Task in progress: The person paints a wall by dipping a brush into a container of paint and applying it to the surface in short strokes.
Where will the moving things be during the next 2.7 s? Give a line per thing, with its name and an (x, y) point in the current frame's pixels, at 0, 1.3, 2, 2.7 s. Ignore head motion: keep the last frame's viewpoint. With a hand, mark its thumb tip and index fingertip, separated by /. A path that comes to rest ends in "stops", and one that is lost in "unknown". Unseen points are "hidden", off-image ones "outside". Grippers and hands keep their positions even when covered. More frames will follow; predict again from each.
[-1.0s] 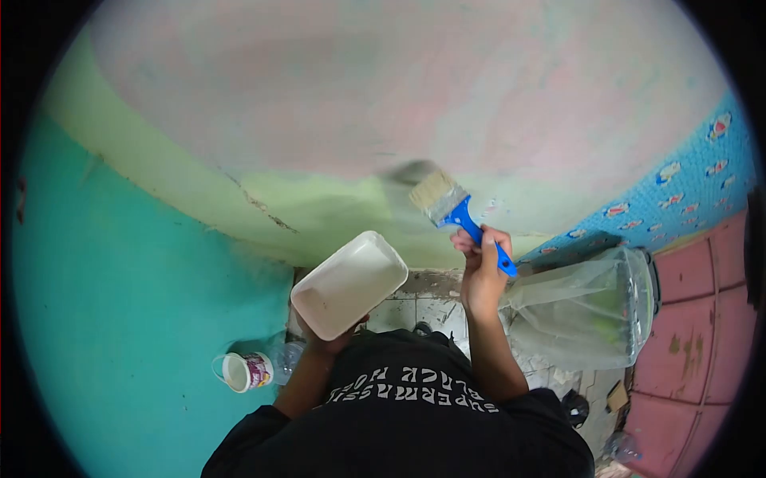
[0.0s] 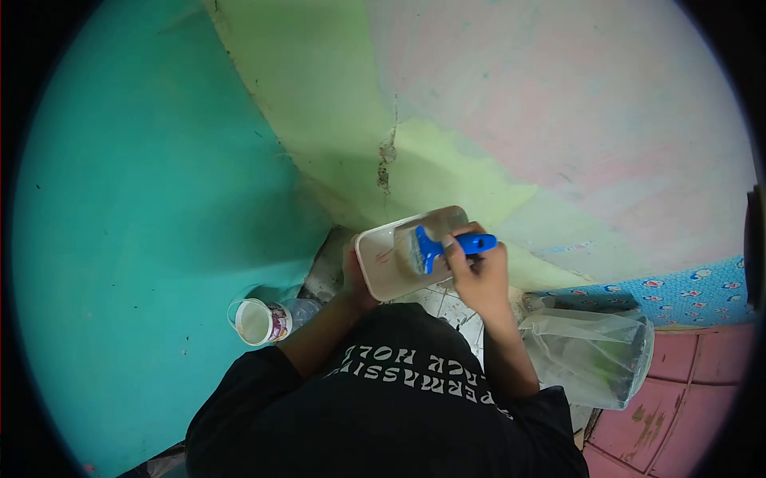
blue-handled paintbrush: (438, 249) (534, 241) (532, 264) (516, 211)
white rectangular paint tray: (407, 253) (461, 234) (475, 249) (411, 271)
left hand: (356, 233)/(405, 230) (415, 216)/(454, 215) (432, 241)/(471, 234) (396, 293)/(385, 260)
right hand: (447, 242)/(449, 244) (565, 267)/(558, 260) (553, 302)/(548, 286) (515, 236)/(509, 236)

